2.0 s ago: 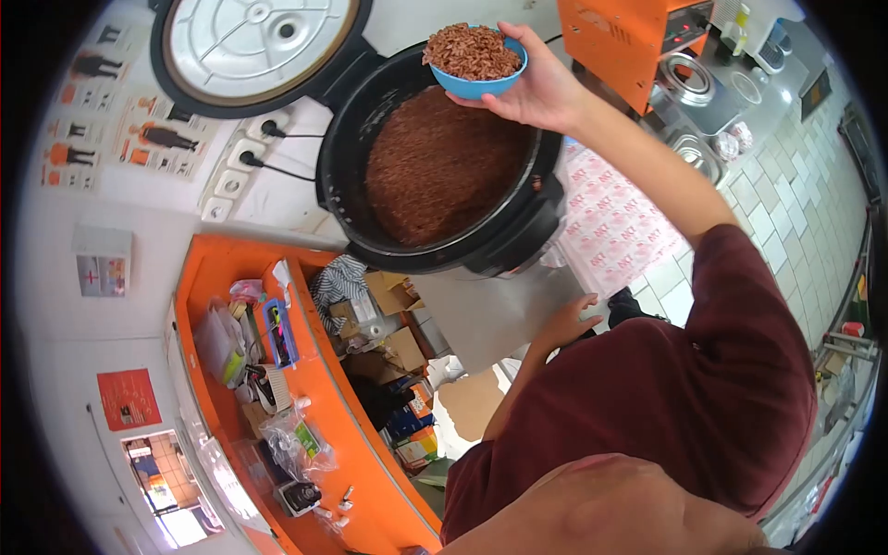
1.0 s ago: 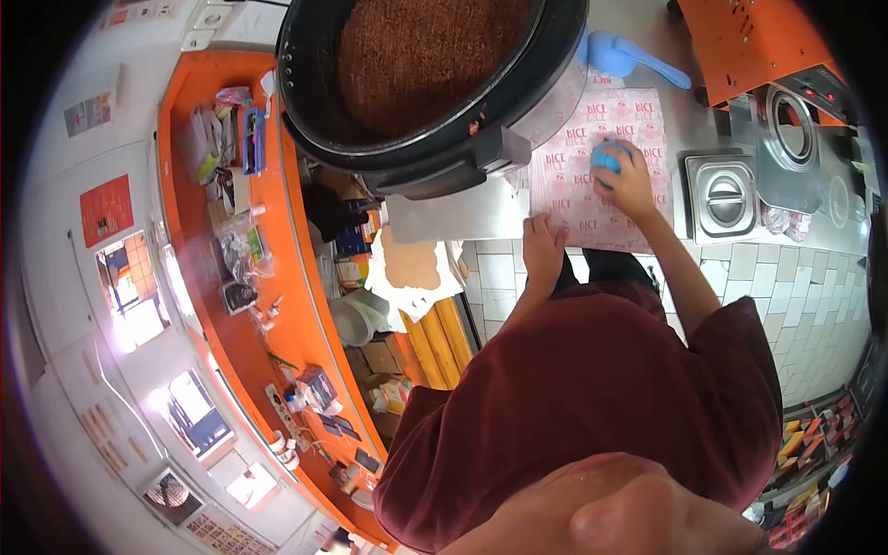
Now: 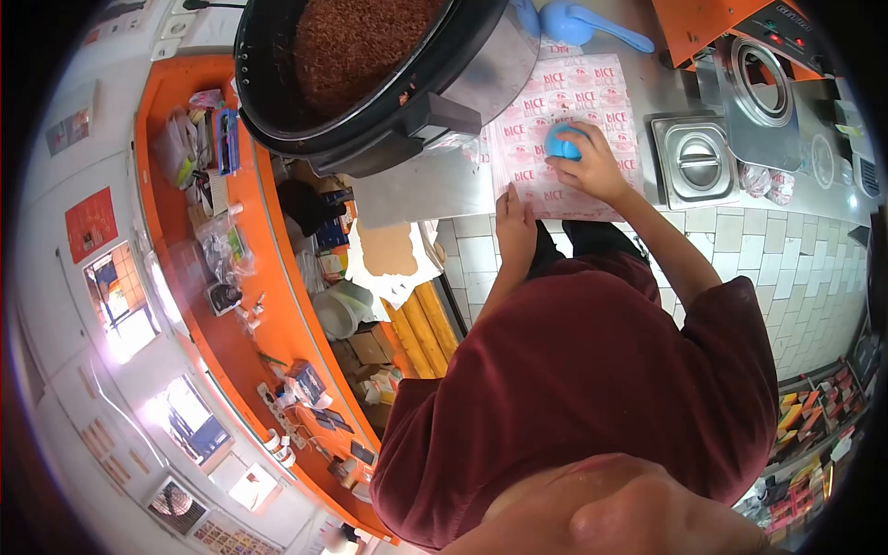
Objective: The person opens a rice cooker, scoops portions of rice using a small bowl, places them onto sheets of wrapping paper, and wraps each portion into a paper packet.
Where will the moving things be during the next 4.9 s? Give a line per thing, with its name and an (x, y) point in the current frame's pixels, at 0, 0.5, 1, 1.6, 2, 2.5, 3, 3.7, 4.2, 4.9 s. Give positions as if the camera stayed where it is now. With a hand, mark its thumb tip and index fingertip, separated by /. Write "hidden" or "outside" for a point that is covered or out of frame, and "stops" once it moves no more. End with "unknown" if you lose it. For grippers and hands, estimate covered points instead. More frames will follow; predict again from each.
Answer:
small blue bowl: (563, 143) (647, 93) (652, 86) stops
pink-printed rice wrapping paper: (566, 142) (565, 142) (564, 141) (565, 140) (567, 139) (570, 165) (568, 160) (557, 176) (565, 179) (575, 168)
left hand: (529, 201)/(511, 180) (521, 199)/(512, 189) (531, 195)/(520, 190) (539, 187)/(521, 181) (535, 181)/(528, 182) (524, 214)/(533, 216) (580, 218)/(587, 195) (591, 210)/(590, 184) (559, 225)/(564, 217) (537, 180)/(549, 167)
right hand: (563, 168)/(554, 157) (625, 125)/(624, 106) (585, 208)/(582, 189) (583, 204)/(582, 195) (593, 197)/(589, 182) (607, 203)/(605, 197) (592, 122)/(590, 106) (591, 207)/(580, 199) (595, 205)/(580, 192) (607, 196)/(603, 180)

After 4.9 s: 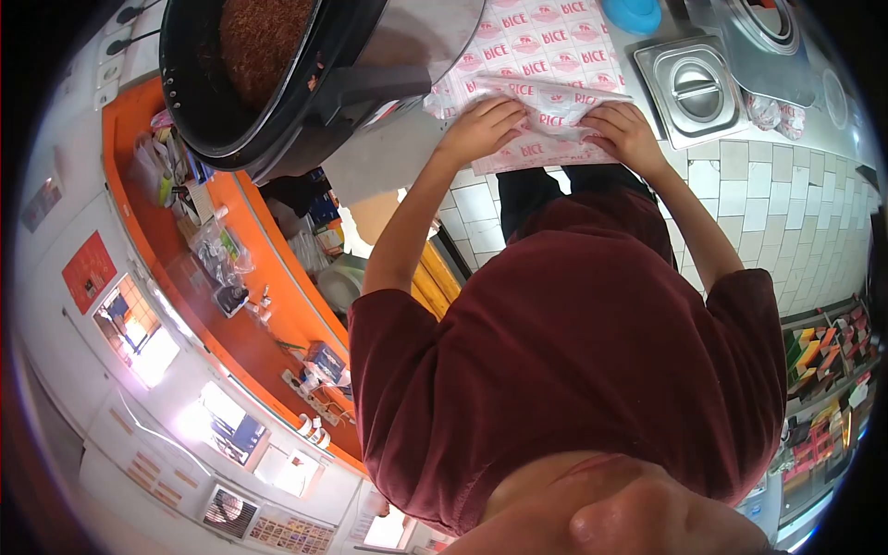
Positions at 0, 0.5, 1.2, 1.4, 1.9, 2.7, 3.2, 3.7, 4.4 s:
small blue bowl: (633, 12) (633, 12) (633, 12) (633, 12) (633, 12) (633, 12) (633, 12) (633, 12) (570, 99)
pink-printed rice wrapping paper: (552, 108) (555, 105) (555, 102) (555, 101) (573, 110) (675, 153) (812, 139) (816, 131) (816, 131)
left hand: (512, 127)/(523, 111) (505, 112)/(522, 97) (529, 104)/(528, 87) (546, 114)/(533, 82) (589, 88)/(576, 75) (697, 158)/(690, 96) (612, 157)/(622, 135) (545, 155)/(545, 137) (373, 276)/(302, 231)
right hand: (595, 135)/(588, 118) (597, 112)/(599, 90) (592, 120)/(588, 98) (588, 124)/(589, 93) (577, 141)/(595, 97) (675, 154)/(683, 129) (831, 146)/(824, 152) (794, 141)/(794, 137) (619, 91)/(541, 9)

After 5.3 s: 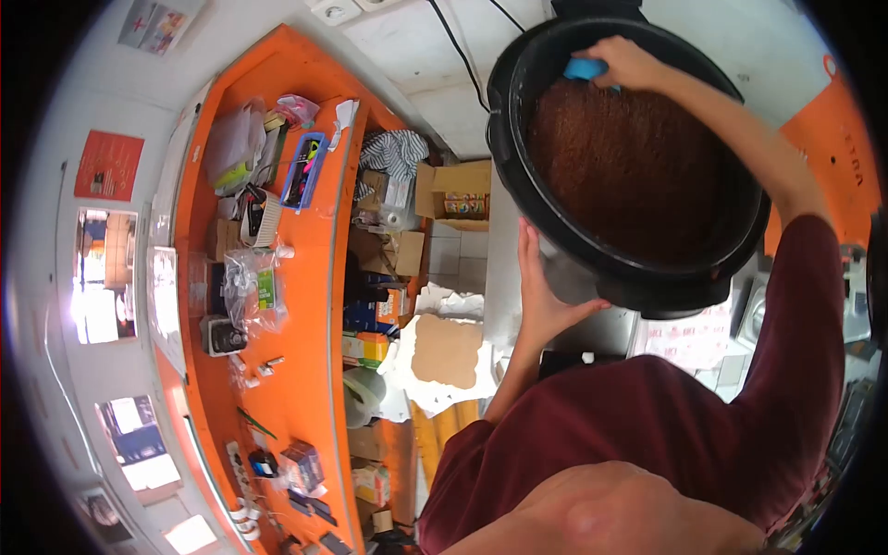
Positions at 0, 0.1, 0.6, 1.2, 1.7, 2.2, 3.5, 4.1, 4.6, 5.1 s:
small blue bowl: (586, 68) (585, 77) (594, 120) (656, 233) (647, 216) (629, 212) (664, 236) (656, 218) (747, 102) (797, 297)
left hand: (605, 299)/(527, 221) (599, 306)/(527, 221) (591, 297)/(531, 219) (586, 294)/(531, 222) (586, 292)/(536, 224) (586, 290)/(538, 226) (575, 284)/(535, 227) (578, 284)/(537, 224) (569, 282)/(538, 225) (572, 309)/(568, 304)
right hand: (598, 81)/(575, 49) (599, 85)/(575, 59) (621, 133)/(593, 109) (668, 243)/(641, 223) (658, 197)/(623, 181) (634, 224)/(605, 197) (657, 243)/(633, 218) (656, 192)/(631, 184) (789, 90)/(728, 56) (816, 291)/(798, 256)

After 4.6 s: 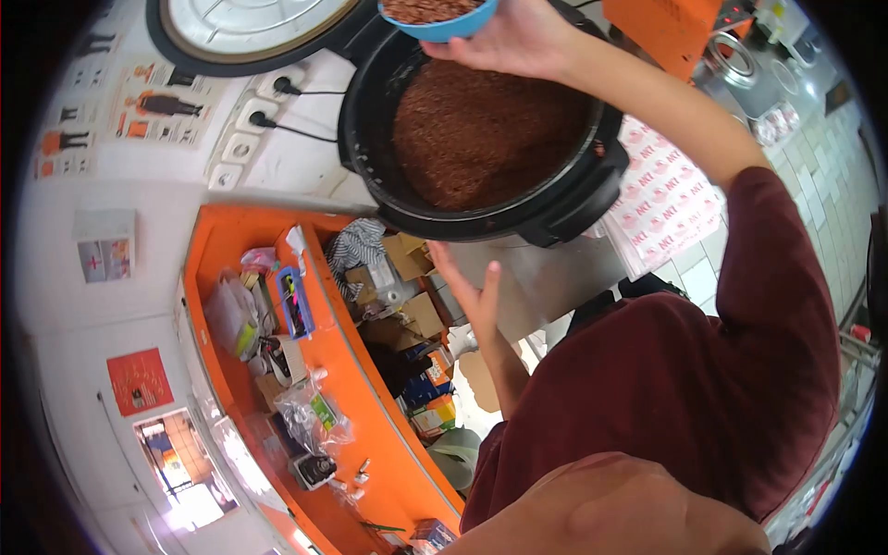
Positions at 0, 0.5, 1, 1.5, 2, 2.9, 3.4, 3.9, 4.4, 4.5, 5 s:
small blue bowl: (438, 14) (689, 95) (644, 202) (654, 179) (652, 206) (676, 113) (680, 126) stops
pink-printed rice wrapping paper: (663, 198) (663, 198) (655, 172) (653, 181) (655, 180) (658, 179) (661, 179) (672, 187) (660, 189) (659, 187) (660, 197)
left hand: (495, 258)/(437, 235) (538, 274)/(533, 272) (650, 246)/(629, 241) (650, 244)/(635, 246) (648, 244)/(636, 250) (650, 243)/(644, 244) (650, 238)/(650, 246) (648, 250)/(656, 254) (685, 223)/(685, 206) (683, 221)/(685, 204) (681, 228)/(683, 212)
right hand: outside (719, 69)/(675, 60) (648, 213)/(643, 197) (659, 197)/(651, 183) (659, 203)/(649, 193) (676, 122)/(673, 102) (704, 211)/(697, 208) (707, 201)/(701, 200) (660, 160)/(655, 154) (639, 146)/(633, 137) (686, 189)/(677, 189)

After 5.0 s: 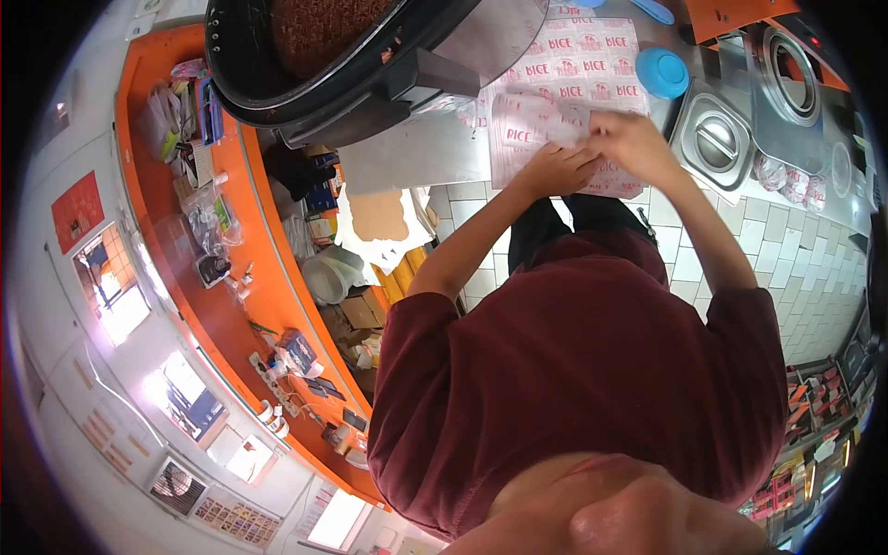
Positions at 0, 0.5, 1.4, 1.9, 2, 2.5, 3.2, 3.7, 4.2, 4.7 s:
pink-printed rice wrapping paper: (558, 128) (570, 129) (576, 119) (577, 127) (579, 128) (591, 126) (686, 174) (782, 162) hidden hidden
left hand: (586, 172)/(597, 158) (572, 174)/(586, 170) (539, 111)/(534, 97) (545, 131)/(549, 114) (551, 134)/(550, 111) (609, 137)/(573, 97) (672, 166)/(670, 135) (639, 195)/(644, 170) (575, 171)/(584, 157) (526, 195)/(533, 174)
right hand: (601, 140)/(589, 133) (613, 153)/(600, 143) (614, 127)/(616, 108) (614, 137)/(608, 123) (613, 143)/(607, 125) (610, 148)/(609, 126) (683, 175)/(703, 155) (786, 137)/(794, 134) (776, 135)/(785, 130) (646, 78)/(640, 39)

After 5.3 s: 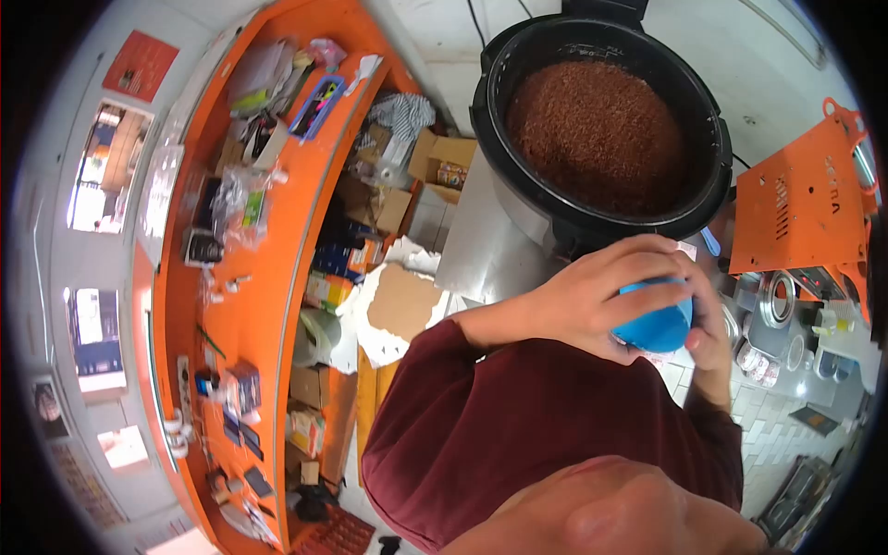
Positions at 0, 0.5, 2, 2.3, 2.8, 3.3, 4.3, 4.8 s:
small blue bowl: (652, 315) (563, 72) (627, 198) (616, 196) (596, 154) (663, 78) (638, 305) (656, 286)
left hand: (645, 341)/(684, 296) (530, 208)/(460, 137) (540, 223)/(489, 151) (539, 226)/(489, 153) (540, 226)/(488, 151) (538, 225)/(486, 156) (599, 330)/(592, 315) (598, 328)/(591, 319)
right hand: (700, 340)/(669, 244) (573, 87)/(564, 47) (624, 203)/(612, 180) (617, 203)/(598, 176) (606, 130)/(589, 130) (723, 86)/(656, 54) (634, 309)/(637, 301) (645, 299)/(649, 288)

